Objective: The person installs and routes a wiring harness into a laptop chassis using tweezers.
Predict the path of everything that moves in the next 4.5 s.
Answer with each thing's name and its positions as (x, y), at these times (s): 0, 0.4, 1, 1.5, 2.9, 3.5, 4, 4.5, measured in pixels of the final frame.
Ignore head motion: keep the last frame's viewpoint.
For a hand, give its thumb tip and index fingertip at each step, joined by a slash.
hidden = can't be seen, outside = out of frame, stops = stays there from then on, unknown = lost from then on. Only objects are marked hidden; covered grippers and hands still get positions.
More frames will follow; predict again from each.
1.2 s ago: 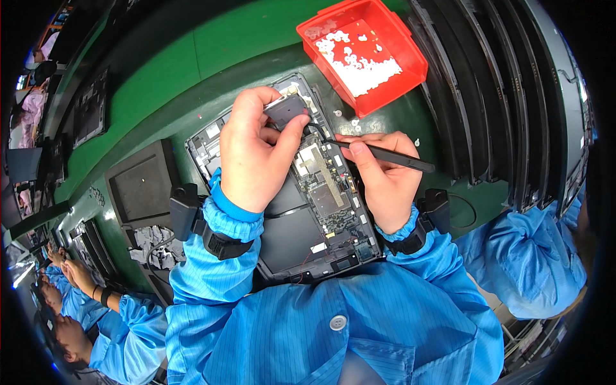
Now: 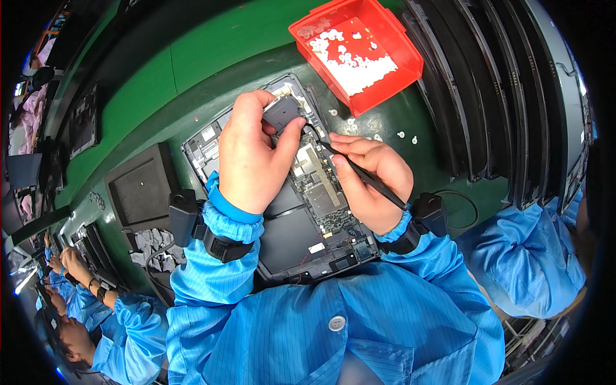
black tweezers: (364, 174) (359, 177) (382, 159) (388, 164) (381, 155) (454, 167) (433, 174) (383, 201)
open gray laptop chassis: (285, 191) (285, 191) (286, 196) (269, 192) (315, 264) stops
open gray laptop chassis: hidden hidden hidden hidden outside (243, 92) (281, 195) (277, 192)
left hand: (297, 125)/(272, 104) (305, 137)/(274, 102) (220, 195)/(183, 172) (205, 189)/(187, 168) outside (161, 80)/(172, 60) (281, 145)/(288, 125) (339, 198)/(343, 192)
right hand: (333, 159)/(351, 162) (332, 161)/(350, 164) (354, 155)/(363, 146) (380, 155)/(378, 148) (359, 149)/(363, 144) (448, 152)/(450, 140) (401, 160)/(398, 163) (361, 198)/(361, 197)

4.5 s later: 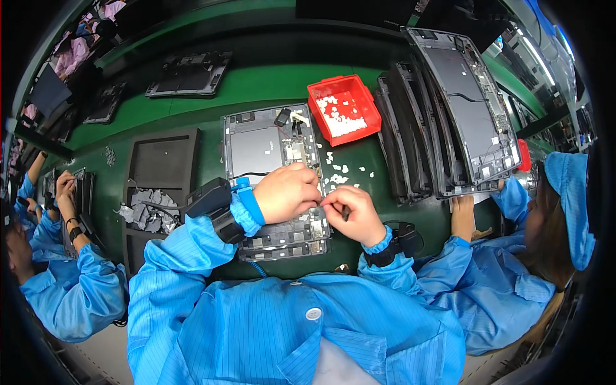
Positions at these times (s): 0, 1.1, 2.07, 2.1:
black tweezers: (345, 211) (325, 229) (356, 120) (359, 120)
left hand: (311, 205)/(315, 200) (299, 212)/(303, 208) (309, 213)/(310, 208) (309, 212)/(310, 207)
right hand: (328, 207)/(328, 205) (314, 217)/(320, 213) (349, 123)/(353, 119) (351, 123)/(355, 119)

